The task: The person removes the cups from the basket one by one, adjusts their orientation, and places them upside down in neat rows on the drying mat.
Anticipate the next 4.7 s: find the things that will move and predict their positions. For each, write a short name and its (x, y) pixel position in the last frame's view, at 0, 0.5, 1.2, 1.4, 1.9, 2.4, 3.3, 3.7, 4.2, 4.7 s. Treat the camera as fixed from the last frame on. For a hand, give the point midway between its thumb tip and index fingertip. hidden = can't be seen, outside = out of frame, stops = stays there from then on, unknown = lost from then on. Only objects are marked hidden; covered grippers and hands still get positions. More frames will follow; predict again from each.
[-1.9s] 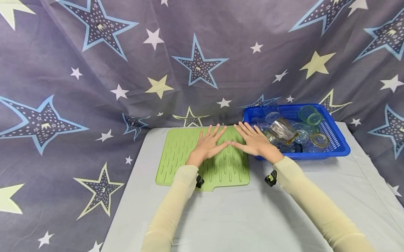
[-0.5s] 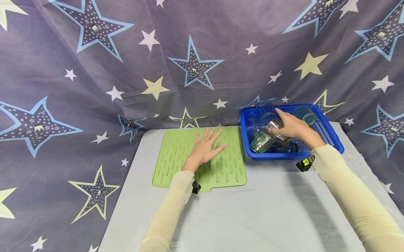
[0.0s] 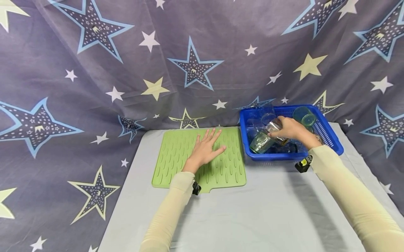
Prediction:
left hand: (218, 137) (220, 137) (234, 131) (236, 130) (238, 133) (240, 136) stops

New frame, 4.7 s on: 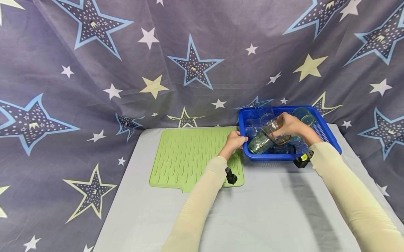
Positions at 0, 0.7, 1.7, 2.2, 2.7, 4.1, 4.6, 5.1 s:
amber glass cup: (277, 130) (275, 124) (270, 104) (265, 103) (264, 101) (256, 103) (252, 103) (238, 104)
left hand: (240, 138) (240, 138) (240, 137) (240, 137) (237, 129) (244, 96) (238, 94) (230, 93)
right hand: (268, 127) (269, 121) (268, 103) (264, 103) (259, 102) (250, 103) (245, 105) (246, 103)

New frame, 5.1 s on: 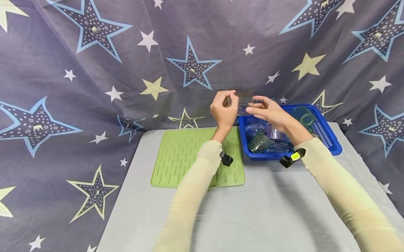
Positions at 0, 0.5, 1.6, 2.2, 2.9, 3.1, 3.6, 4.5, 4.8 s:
amber glass cup: (236, 104) (227, 107) (197, 117) (182, 124) (176, 130) stops
left hand: (228, 93) (219, 96) (193, 109) (180, 117) (177, 125) (177, 126) (177, 127) stops
right hand: (245, 103) (244, 117) (250, 142) (251, 141) (252, 143) stops

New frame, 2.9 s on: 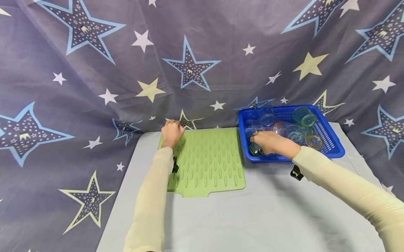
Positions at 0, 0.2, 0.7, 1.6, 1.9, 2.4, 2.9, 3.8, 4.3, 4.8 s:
light green glass cup: (257, 147) (257, 146) (258, 146) (257, 147) (258, 147) (258, 145) (259, 135) (258, 121) (251, 121) (248, 123)
right hand: (253, 145) (253, 146) (253, 147) (253, 147) (254, 147) (254, 146) (252, 135) (253, 118) (247, 118) (244, 121)

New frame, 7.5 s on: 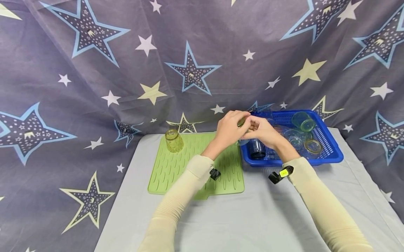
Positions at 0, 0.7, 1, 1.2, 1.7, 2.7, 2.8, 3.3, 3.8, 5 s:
light green glass cup: (242, 130) (240, 129) (238, 128) (235, 126) (223, 126) (202, 130) (201, 130) (197, 133) (193, 136) (191, 139)
left hand: (244, 117) (240, 115) (238, 113) (234, 110) (222, 115) (202, 119) (200, 119) (197, 121) (193, 125) (192, 131)
right hand: (235, 129) (232, 126) (232, 125) (231, 123) (241, 124) (248, 144) stops

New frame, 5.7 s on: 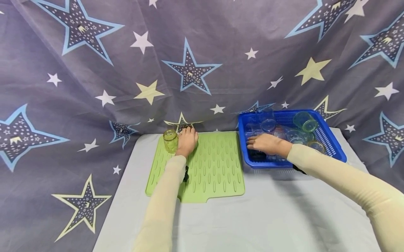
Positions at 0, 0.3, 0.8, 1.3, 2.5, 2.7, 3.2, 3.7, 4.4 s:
dark smoky glass cup: (256, 152) (256, 152) (257, 153) (257, 152) (258, 149) (257, 148) (256, 145) (258, 139) (258, 133)
right hand: (248, 147) (248, 148) (248, 148) (248, 147) (253, 147) (253, 146) (252, 143) (255, 137) (255, 130)

